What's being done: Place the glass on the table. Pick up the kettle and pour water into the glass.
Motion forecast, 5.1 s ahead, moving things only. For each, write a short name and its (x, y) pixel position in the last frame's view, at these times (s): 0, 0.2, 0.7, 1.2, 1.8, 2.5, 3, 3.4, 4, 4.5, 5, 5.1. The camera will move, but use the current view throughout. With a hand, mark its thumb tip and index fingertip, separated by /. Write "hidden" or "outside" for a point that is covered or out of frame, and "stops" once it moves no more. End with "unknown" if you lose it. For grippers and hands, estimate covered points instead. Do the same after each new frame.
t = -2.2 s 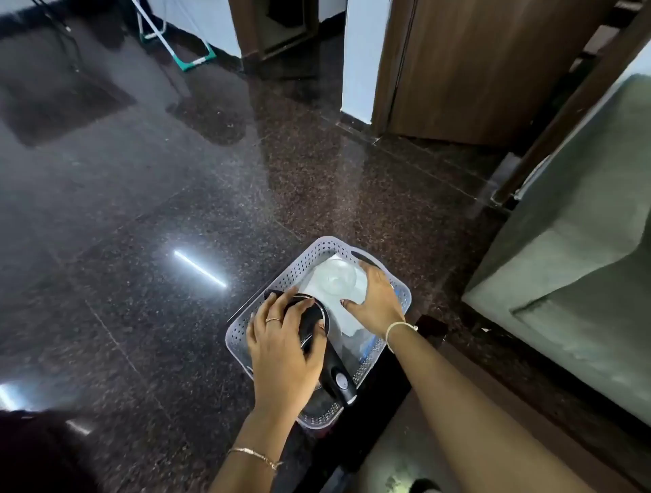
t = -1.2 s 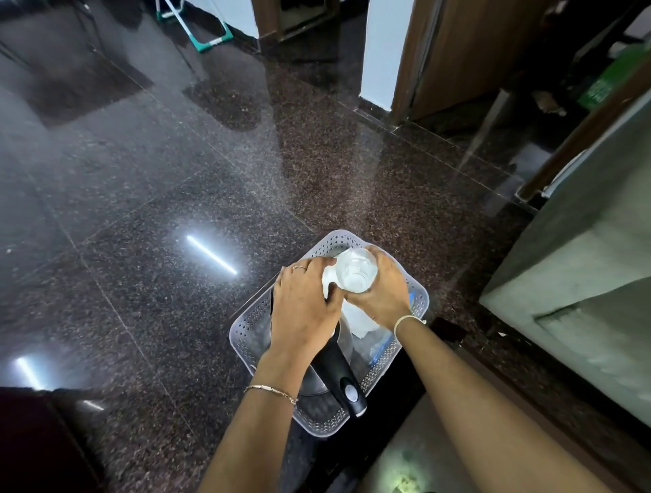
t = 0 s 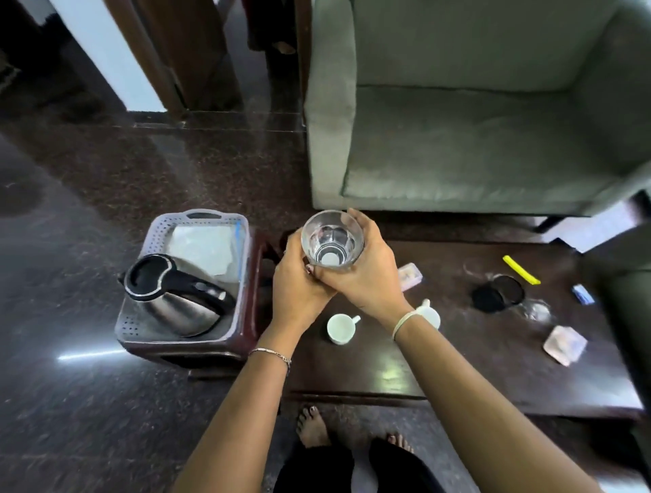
clear drinking glass: (333, 241) (408, 274) (532, 333) (499, 341) (492, 344) stops
steel kettle with black lid and handle: (175, 296) (175, 296) (175, 296) (175, 296) (175, 296) (175, 296) (175, 296) (175, 296) (173, 291) (169, 287) (178, 274) (187, 272)
left hand: (349, 271)/(320, 230) (420, 304)/(393, 261) (523, 363)/(505, 313) (487, 370)/(477, 329) (487, 375)/(471, 333) (459, 343)/(441, 318) (305, 329)/(285, 315) (220, 279)/(204, 289) (188, 279)/(209, 282) (168, 296)/(188, 293) (148, 293)/(164, 291) (139, 287)/(152, 288)
right hand: (307, 271)/(347, 212) (383, 301)/(419, 251) (523, 355)/(534, 313) (494, 359)/(500, 325) (484, 361)/(493, 330) (485, 359)/(499, 315) (359, 312)/(355, 294) (238, 285)/(227, 273) (188, 274)/(199, 288) (189, 254)/(198, 293) (194, 240)/(211, 277) (200, 239)/(226, 278)

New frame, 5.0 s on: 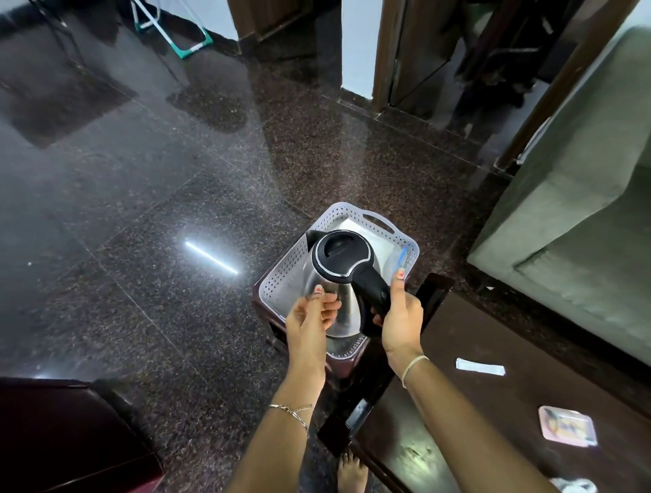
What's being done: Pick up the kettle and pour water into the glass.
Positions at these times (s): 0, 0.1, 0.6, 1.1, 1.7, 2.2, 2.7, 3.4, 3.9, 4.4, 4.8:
steel kettle with black lid and handle: (344, 278) (354, 283) (475, 390) outside outside outside outside outside outside outside outside
left hand: (319, 289)/(333, 296) (318, 283)/(330, 292) (448, 319)/(464, 321) outside outside outside outside outside outside outside outside
right hand: (397, 270)/(380, 309) (410, 277)/(398, 322) outside unknown

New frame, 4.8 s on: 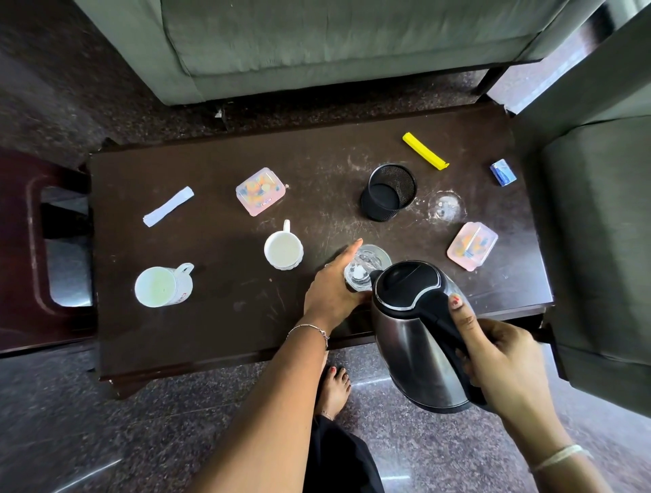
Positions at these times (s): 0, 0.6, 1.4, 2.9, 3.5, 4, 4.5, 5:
steel kettle with black lid and handle: (423, 332) (421, 336) (421, 338) (419, 336) (420, 347) (434, 367) (462, 429) outside
left hand: (379, 288)/(360, 238) (379, 287)/(362, 239) (378, 288)/(362, 240) (375, 288)/(361, 238) (376, 293)/(361, 239) (374, 305)/(345, 243) (379, 334)/(378, 315) (233, 421)/(259, 414)
right hand: (454, 306)/(476, 359) (449, 309)/(470, 361) (446, 306)/(470, 359) (450, 298)/(450, 345) (465, 336)/(472, 385) (501, 390)/(476, 423) outside outside

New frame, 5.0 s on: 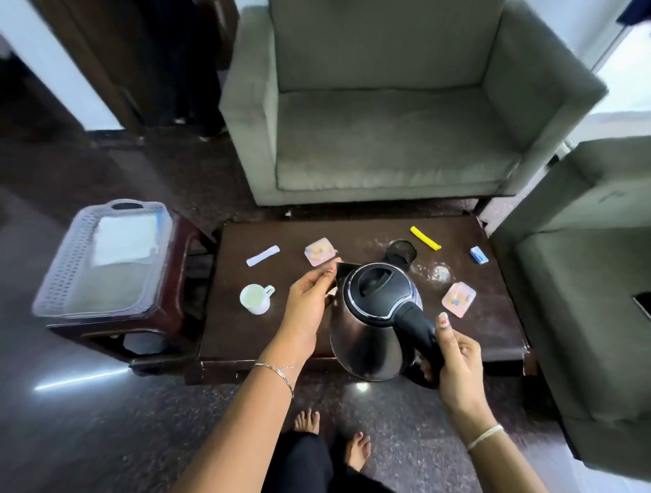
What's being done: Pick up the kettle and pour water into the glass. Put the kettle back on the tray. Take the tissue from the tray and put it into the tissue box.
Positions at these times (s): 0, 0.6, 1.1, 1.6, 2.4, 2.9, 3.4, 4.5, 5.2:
steel kettle with black lid and handle: (374, 320) (184, 274) (68, 256) (93, 274) (105, 279) stops
clear zip bag with blue seal: (128, 239) (128, 239) (128, 239) (128, 239) (128, 239) (128, 239) (128, 239) (122, 238) (100, 197)
stack of white tissues: (125, 239) (125, 239) (125, 239) (125, 239) (125, 239) (125, 239) (125, 239) (121, 239) (98, 197)
left hand: (335, 272)/(345, 266) (92, 239)/(109, 233) outside (3, 251)/(13, 247) (11, 256)/(30, 255) (19, 252)/(18, 257) (74, 197)/(79, 203) (133, 225)/(141, 234) (114, 196)/(105, 200)
right hand: (443, 318)/(433, 360) (189, 233)/(207, 271) (49, 204)/(85, 249) (76, 226)/(108, 263) (96, 232)/(120, 263) (104, 235)/(111, 256) (135, 213)/(137, 210) (161, 222)/(153, 219) (101, 174)/(97, 165)

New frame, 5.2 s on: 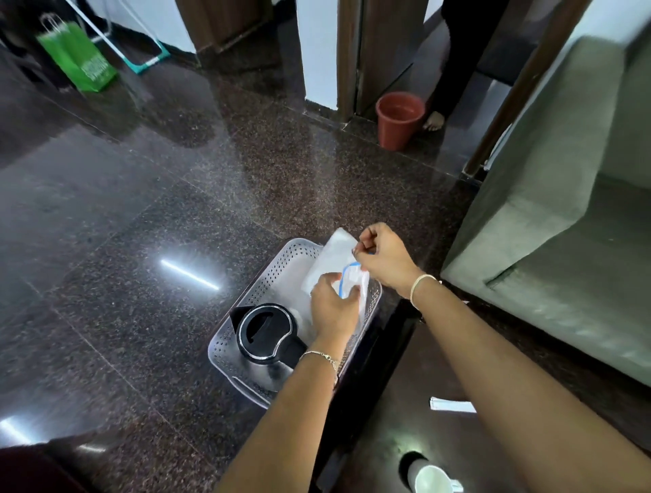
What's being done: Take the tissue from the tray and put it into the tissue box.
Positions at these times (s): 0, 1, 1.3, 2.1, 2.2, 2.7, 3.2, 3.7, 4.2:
clear zip bag with blue seal: (338, 272) outside outside outside outside outside outside hidden outside
stack of white tissues: (334, 266) outside outside outside outside outside outside hidden hidden
left hand: (356, 285)/(341, 278) outside outside outside outside outside unknown
right hand: (358, 251)/(362, 241) outside outside outside outside outside outside unknown

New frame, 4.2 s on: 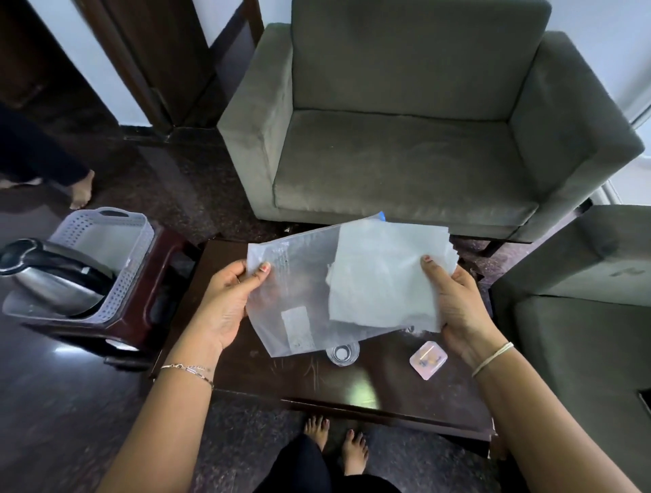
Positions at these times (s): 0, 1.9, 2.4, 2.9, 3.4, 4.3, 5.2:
clear zip bag with blue seal: (317, 289) hidden hidden (96, 228) (97, 227) (104, 235) (104, 235)
stack of white tissues: (390, 275) hidden hidden (193, 220) (193, 222) (285, 237) (397, 260)

